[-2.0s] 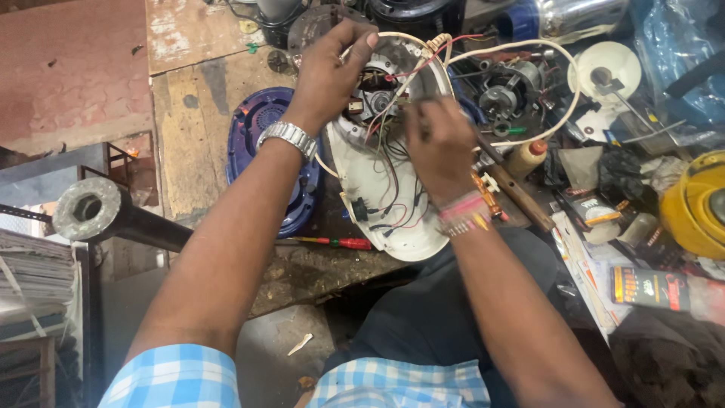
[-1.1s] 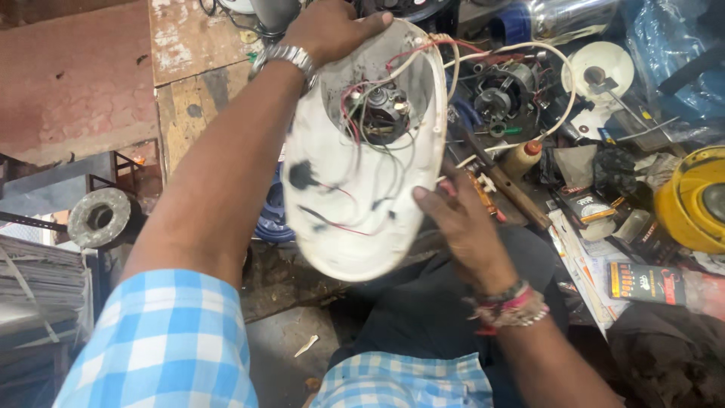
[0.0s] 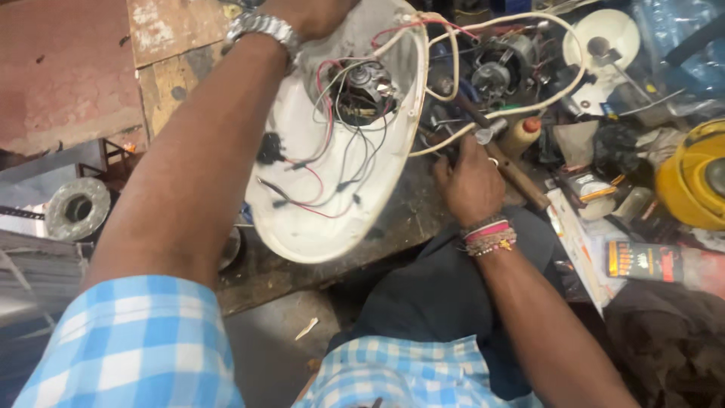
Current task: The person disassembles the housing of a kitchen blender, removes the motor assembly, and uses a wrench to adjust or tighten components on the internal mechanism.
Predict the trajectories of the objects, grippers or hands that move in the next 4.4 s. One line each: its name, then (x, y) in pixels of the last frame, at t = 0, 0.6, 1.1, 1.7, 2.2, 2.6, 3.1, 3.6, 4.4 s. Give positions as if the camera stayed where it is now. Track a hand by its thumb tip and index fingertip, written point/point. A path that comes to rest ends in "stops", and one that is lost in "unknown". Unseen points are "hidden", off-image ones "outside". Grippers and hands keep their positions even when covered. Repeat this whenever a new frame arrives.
white blender housing with motor and wires: (340, 130) (368, 170) (384, 181) (382, 185) (382, 185) (381, 185) (381, 183) (375, 174) (364, 149)
large screwdriver with black and amber handle: hidden (610, 109) (509, 114) (447, 135) (446, 133) (443, 135) (443, 133) (419, 129) (388, 79)
left hand: (356, 2)/(340, 1) (331, 20)/(328, 40) (368, 32)/(349, 65) (377, 37)/(363, 66) (376, 36)/(362, 70) (374, 34)/(365, 66) (374, 35)/(362, 67) (362, 25)/(355, 44) (325, 17)/(315, 30)
right hand: (438, 168)/(461, 151) (621, 81)/(610, 82) (499, 116)/(556, 73) (437, 146)/(467, 100) (433, 145)/(461, 100) (430, 147)/(460, 101) (430, 145)/(462, 100) (405, 141)/(414, 89) (373, 19)/(391, 57)

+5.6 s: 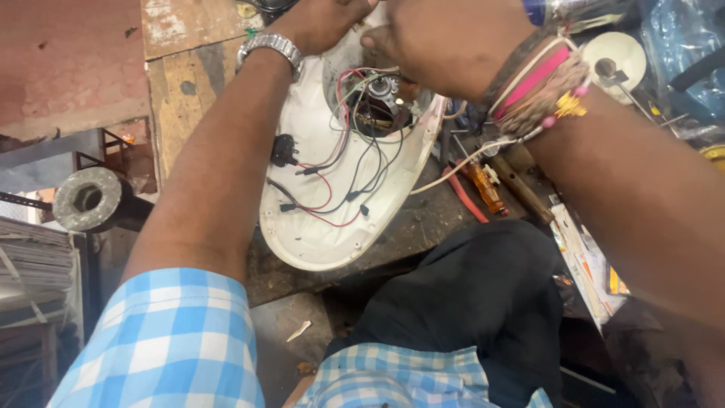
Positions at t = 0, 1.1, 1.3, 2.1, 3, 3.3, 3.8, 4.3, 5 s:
large screwdriver with black and amber handle: (409, 88) (416, 81) (411, 69) (413, 88) (406, 82) (410, 83) (413, 59) (412, 80) (445, 42)
left hand: (371, 5)/(366, 1) (374, 3)/(367, 1) (373, 4)/(367, 5) (375, 3)/outside (376, 1)/(366, 15) (378, 3)/(359, 27) stops
right hand: (378, 60)/(391, 33) (392, 50)/(410, 28) (384, 76)/(379, 28) (387, 66)/(397, 30) (391, 72)/(386, 36) (397, 60)/(392, 33) (390, 79)/(379, 20) (391, 68)/(418, 21) (456, 53)/(457, 17)

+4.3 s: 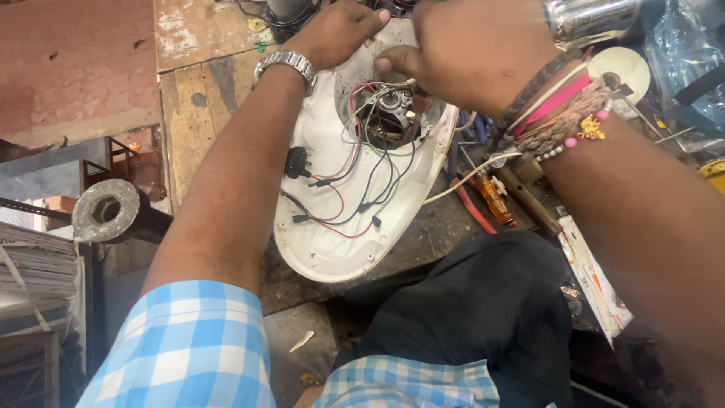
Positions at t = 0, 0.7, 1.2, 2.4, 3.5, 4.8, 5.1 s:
white blender housing with motor and wires: (362, 150) (363, 149) (370, 153) (376, 168) (375, 171) (366, 180) (369, 176)
large screwdriver with black and amber handle: (420, 91) (453, 55) (453, 27) (456, 48) (450, 54) (439, 71) (446, 74)
left hand: (386, 15)/(370, 38) (385, 13)/(368, 34) (386, 18)/(370, 39) (405, 28)/(380, 54) (406, 28)/(380, 52) (395, 36)/(386, 51) (404, 35)/(389, 55)
right hand: (399, 79)/(426, 34) (464, 66)/(465, 30) (473, 13)/outside (454, 39)/(474, 14) (440, 41)/(459, 11) (425, 24)/(410, 40) (413, 4)/(438, 9)

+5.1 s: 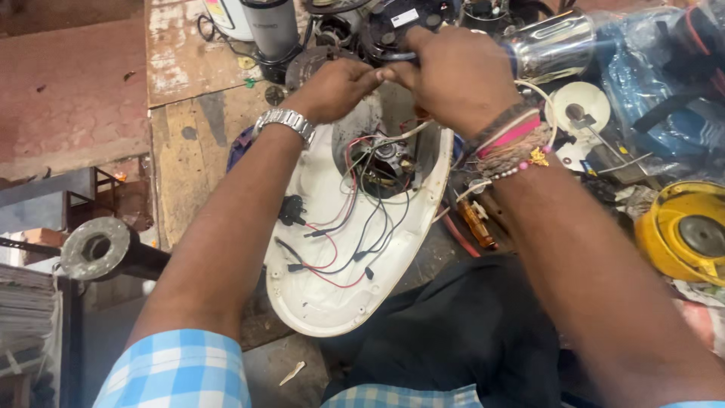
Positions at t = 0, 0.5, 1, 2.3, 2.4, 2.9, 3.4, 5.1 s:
white blender housing with motor and wires: (356, 204) (355, 204) (356, 200) (354, 203) (357, 201) (355, 200) (357, 199) (382, 216)
large screwdriver with black and amber handle: (420, 111) (423, 106) (417, 103) (417, 96) (425, 102) (415, 103) (413, 94) (425, 73)
left hand: (382, 74)/(369, 92) (378, 77)/(365, 93) (379, 74)/(363, 94) (381, 76)/(367, 92) (382, 76)/(365, 93) (376, 73)/(362, 89) (378, 73)/(368, 88) (347, 78)/(347, 78)
right hand: (387, 53)/(410, 55) (400, 88)/(431, 53) (396, 75)/(410, 57) (403, 101)/(388, 59) (391, 86)/(406, 52) (391, 76)/(410, 60) (402, 105)/(385, 72) (429, 79)/(424, 48)

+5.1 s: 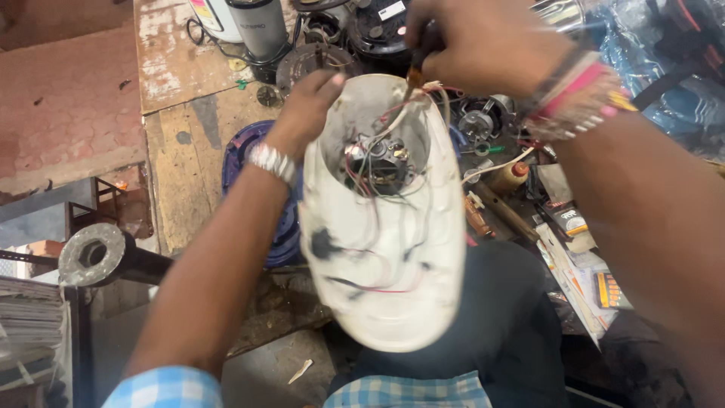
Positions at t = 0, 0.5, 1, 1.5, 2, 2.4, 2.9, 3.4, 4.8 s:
white blender housing with motor and wires: (383, 211) (448, 163) (444, 151) (427, 125) (437, 119) (459, 141) (454, 132) stops
large screwdriver with black and amber handle: (419, 66) (450, 58) (493, 47) (468, 81) (469, 121) (553, 148) (476, 167) (473, 165) (471, 161)
left hand: (342, 75)/(342, 75) (365, 114)/(354, 74) (416, 102)/(399, 86) (367, 98)/(360, 86) (379, 98)/(365, 84) (384, 112)/(385, 98) (384, 107)/(383, 93) stops

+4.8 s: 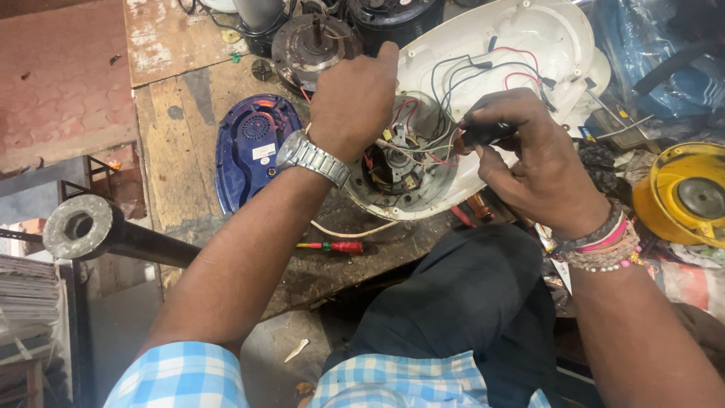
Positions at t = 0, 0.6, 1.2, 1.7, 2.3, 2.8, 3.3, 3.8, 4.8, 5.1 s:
white blender housing with motor and wires: (455, 109) (440, 94) (424, 92) (425, 90) (427, 92) (428, 93) (435, 97) (441, 98) (438, 95) (435, 91)
large screwdriver with black and amber handle: (470, 136) (460, 118) (456, 102) (447, 89) (442, 91) (448, 100) (445, 114) (456, 111) (451, 107) (443, 108)
left hand: (379, 82)/(380, 65) (387, 73)/(375, 53) (373, 64)/(362, 48) (372, 63)/(361, 48) (371, 63)/(360, 48) (373, 74)/(357, 57) (374, 79)/(363, 62) (379, 80)/(367, 63) (381, 72)/(368, 54) (380, 72)/(366, 55)
right hand: (479, 152)/(482, 113) (490, 74)/(479, 75) (456, 40)/(463, 76) (434, 82)/(445, 28) (437, 93)/(421, 57) (432, 78)/(467, 45) (437, 109)/(432, 76) (437, 109)/(466, 57) (455, 123)/(421, 80) (438, 100)/(431, 62)

